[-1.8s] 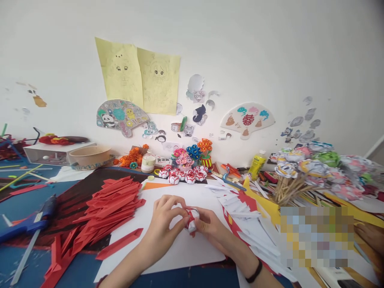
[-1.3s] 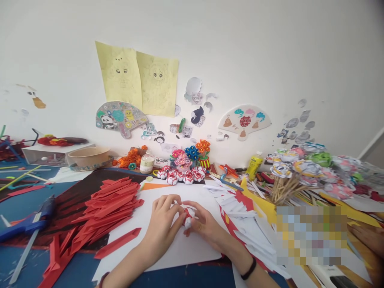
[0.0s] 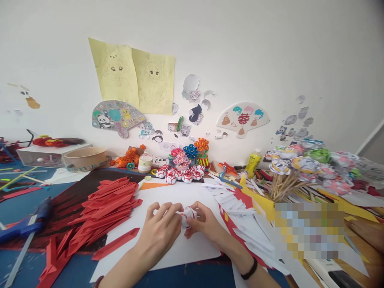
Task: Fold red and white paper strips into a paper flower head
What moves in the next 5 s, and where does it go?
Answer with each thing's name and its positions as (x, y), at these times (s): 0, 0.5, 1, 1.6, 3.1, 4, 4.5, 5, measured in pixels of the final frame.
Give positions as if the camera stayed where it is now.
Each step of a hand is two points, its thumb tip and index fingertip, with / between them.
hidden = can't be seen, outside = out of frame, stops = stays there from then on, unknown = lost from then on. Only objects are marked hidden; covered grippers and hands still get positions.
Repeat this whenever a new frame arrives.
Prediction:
left hand: (177, 217)/(180, 221) (184, 212)/(186, 222) (187, 218)/(186, 223) (179, 209)/(180, 214) (180, 219)/(182, 225) (188, 218)/(184, 222) stops
right hand: (188, 219)/(190, 215) (193, 213)/(187, 212) (192, 217)/(187, 214) (192, 221)/(185, 207) (187, 221)/(182, 219) (191, 220)/(183, 218) (191, 222)/(184, 221) (190, 221)/(182, 219)

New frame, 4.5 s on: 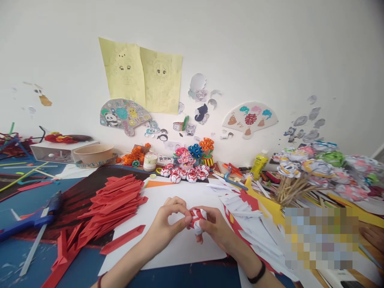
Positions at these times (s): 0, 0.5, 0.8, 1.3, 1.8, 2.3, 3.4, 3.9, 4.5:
red and white paper flower head: (197, 220) (197, 220) (195, 215) (196, 213) (197, 212) (197, 212) (192, 211) (194, 214) (194, 221)
left hand: (194, 216)/(191, 223) (195, 217)/(192, 224) (190, 212)/(188, 219) (190, 214)/(190, 215) (189, 215)/(189, 216) (190, 218)/(192, 216) (192, 217)/(189, 217) (194, 216)/(192, 219) (194, 218)/(190, 222)
right hand: (198, 222)/(190, 221) (196, 221)/(188, 218) (192, 226)/(190, 203) (200, 208)/(190, 202) (203, 206)/(191, 196) (206, 203)/(196, 193) (198, 213)/(194, 197) (201, 206)/(189, 208) (203, 214)/(191, 225)

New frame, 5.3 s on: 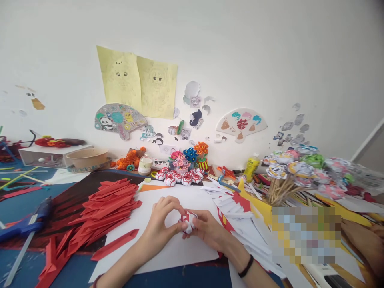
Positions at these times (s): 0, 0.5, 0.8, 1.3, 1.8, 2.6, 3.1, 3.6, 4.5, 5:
red and white paper flower head: (188, 223) (187, 222) (187, 218) (189, 217) (189, 218) (185, 217) (187, 215) (187, 218) stops
left hand: (189, 222)/(184, 218) (184, 215)/(181, 214) (186, 220)/(183, 217) (183, 217)/(182, 215) (184, 221)/(183, 222) (175, 221)/(180, 220) (178, 222)/(185, 220) (184, 217)/(182, 223) (182, 224)/(182, 227) (184, 224)/(183, 226)
right hand: (195, 218)/(182, 220) (194, 215)/(182, 217) (195, 215)/(183, 203) (191, 224)/(184, 203) (185, 231)/(182, 209) (184, 227)/(181, 218) (187, 219)/(181, 211) (188, 230)/(182, 206) stops

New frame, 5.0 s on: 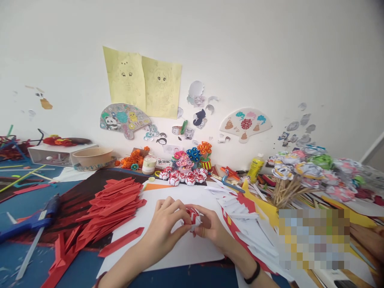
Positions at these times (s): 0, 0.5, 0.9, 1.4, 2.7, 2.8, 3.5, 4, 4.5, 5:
left hand: (191, 223)/(189, 226) (188, 217)/(188, 219) (185, 217)/(186, 218) (186, 217)/(186, 219) (188, 217)/(186, 221) (188, 217)/(185, 221) (188, 222)/(189, 226) stops
right hand: (194, 231)/(187, 206) (192, 226)/(187, 205) (194, 228)/(187, 205) (190, 224)/(186, 207) (192, 227)/(186, 210) (192, 227)/(186, 211) (190, 229)/(186, 211) stops

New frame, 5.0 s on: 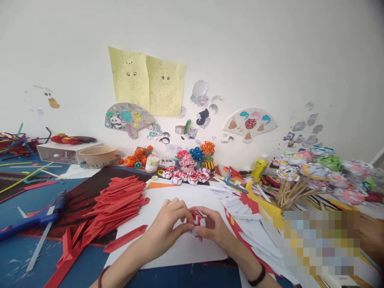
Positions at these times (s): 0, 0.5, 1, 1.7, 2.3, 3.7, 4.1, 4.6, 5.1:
left hand: (194, 223)/(191, 227) (190, 218)/(190, 224) (192, 221)/(192, 223) (189, 220)/(188, 224) (194, 219)/(193, 227) (194, 220)/(191, 227) (190, 212)/(189, 218) (189, 217)/(192, 220) (188, 220)/(189, 224)
right hand: (194, 229)/(188, 213) (194, 229)/(188, 213) (195, 230)/(189, 213) (193, 222)/(187, 213) (196, 224)/(189, 213) (196, 221)/(187, 213) (199, 216)/(188, 210) (195, 222)/(188, 211) (194, 224)/(189, 213)

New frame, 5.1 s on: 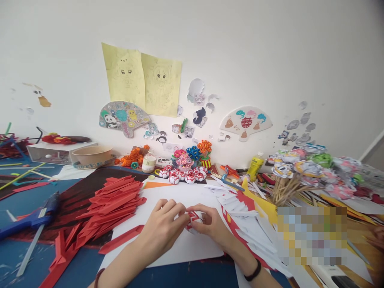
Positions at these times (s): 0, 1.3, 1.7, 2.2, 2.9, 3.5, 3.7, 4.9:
left hand: (184, 219)/(186, 222) (187, 217)/(188, 220) (190, 221)/(190, 225) (190, 224)/(189, 229) (192, 226)/(190, 231) (192, 226)/(190, 234) (193, 223)/(190, 230) (189, 217)/(189, 219)
right hand: (190, 223)/(186, 212) (190, 227)/(185, 214) (190, 230)/(184, 215) (189, 234)/(183, 218) (191, 235)/(185, 218) (191, 236)/(184, 221) (192, 233)/(185, 221) (196, 223)/(194, 212)

